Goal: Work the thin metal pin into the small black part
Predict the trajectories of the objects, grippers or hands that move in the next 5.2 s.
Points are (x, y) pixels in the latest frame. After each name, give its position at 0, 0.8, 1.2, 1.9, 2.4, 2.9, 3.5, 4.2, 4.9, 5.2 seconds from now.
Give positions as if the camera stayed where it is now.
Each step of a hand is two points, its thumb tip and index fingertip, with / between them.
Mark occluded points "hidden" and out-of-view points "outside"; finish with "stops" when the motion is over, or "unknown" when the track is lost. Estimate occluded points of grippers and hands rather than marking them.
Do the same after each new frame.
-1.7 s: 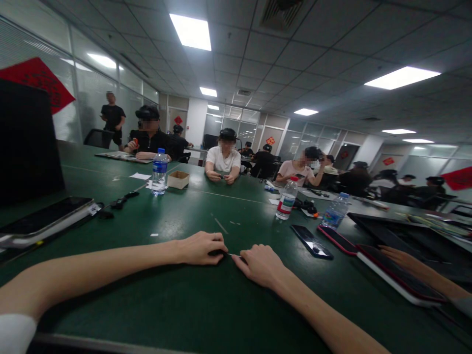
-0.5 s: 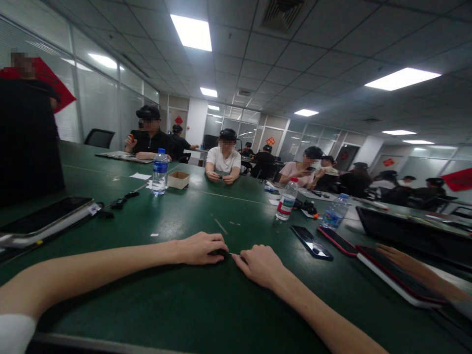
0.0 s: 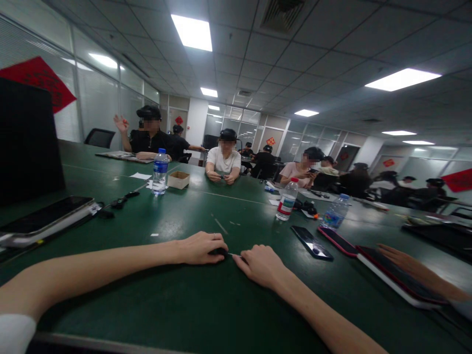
thin metal pin tool: (232, 255) (233, 255) (233, 256) (245, 234) (231, 259) stops
right hand: (257, 252)/(269, 259) (257, 252)/(269, 261) (257, 253)/(270, 262) (268, 237)/(274, 247) (256, 256)/(263, 263) (257, 257)/(263, 263) (256, 257)/(263, 263) (255, 253)/(266, 261) (258, 252)/(271, 261) (258, 252)/(271, 259)

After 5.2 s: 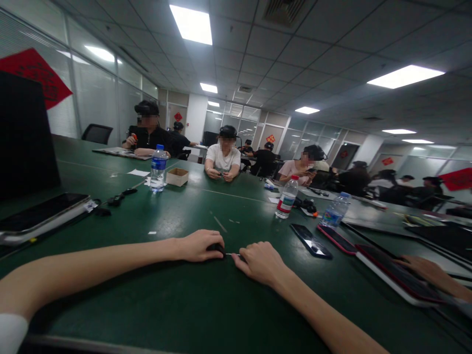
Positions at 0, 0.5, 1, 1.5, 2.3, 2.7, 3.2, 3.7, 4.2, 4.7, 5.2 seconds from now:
right hand: (257, 251)/(270, 257) (256, 250)/(267, 258) (254, 254)/(266, 260) (253, 254)/(267, 261) (252, 255)/(265, 263) (252, 255)/(267, 261) (251, 256)/(265, 266) stops

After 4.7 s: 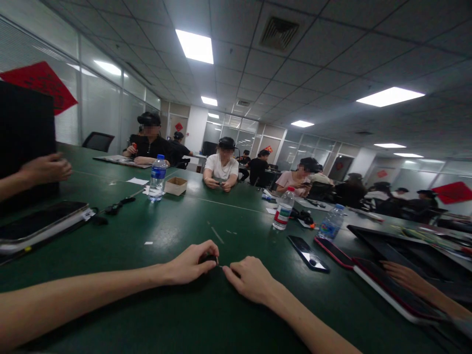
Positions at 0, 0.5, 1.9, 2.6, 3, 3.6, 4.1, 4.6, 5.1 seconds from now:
left hand: (239, 260)/(242, 256) (236, 259)/(242, 260) (228, 268)/(232, 268) (230, 265)/(237, 266) (229, 262)/(239, 258) (233, 261)/(243, 256) (237, 263)/(243, 255) (241, 269)/(243, 261) (240, 269)/(241, 262)

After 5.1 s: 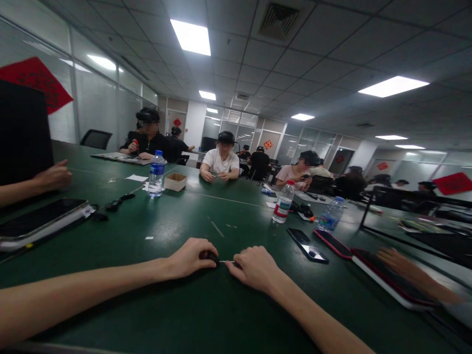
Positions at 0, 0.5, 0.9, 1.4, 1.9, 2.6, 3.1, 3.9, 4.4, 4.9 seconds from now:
small black plastic part: (210, 258) (210, 259) (210, 259) (209, 259) (208, 258) (205, 253) (206, 249) (208, 253) (206, 251) (204, 250)
left hand: (241, 262)/(242, 255) (241, 262)/(241, 255) (241, 263)/(242, 256) (241, 263)/(241, 256) (240, 262)/(239, 255) (237, 256)/(237, 250) (238, 250)/(236, 244) (238, 256)/(239, 248) (236, 253)/(238, 247) (236, 253)/(238, 247)
right hand: (251, 258)/(265, 266) (252, 260)/(263, 263) (253, 260)/(261, 259) (261, 259)/(261, 259) (261, 262)/(260, 260) (253, 258)/(249, 260) (254, 253)/(249, 255) (255, 257)/(253, 256) stops

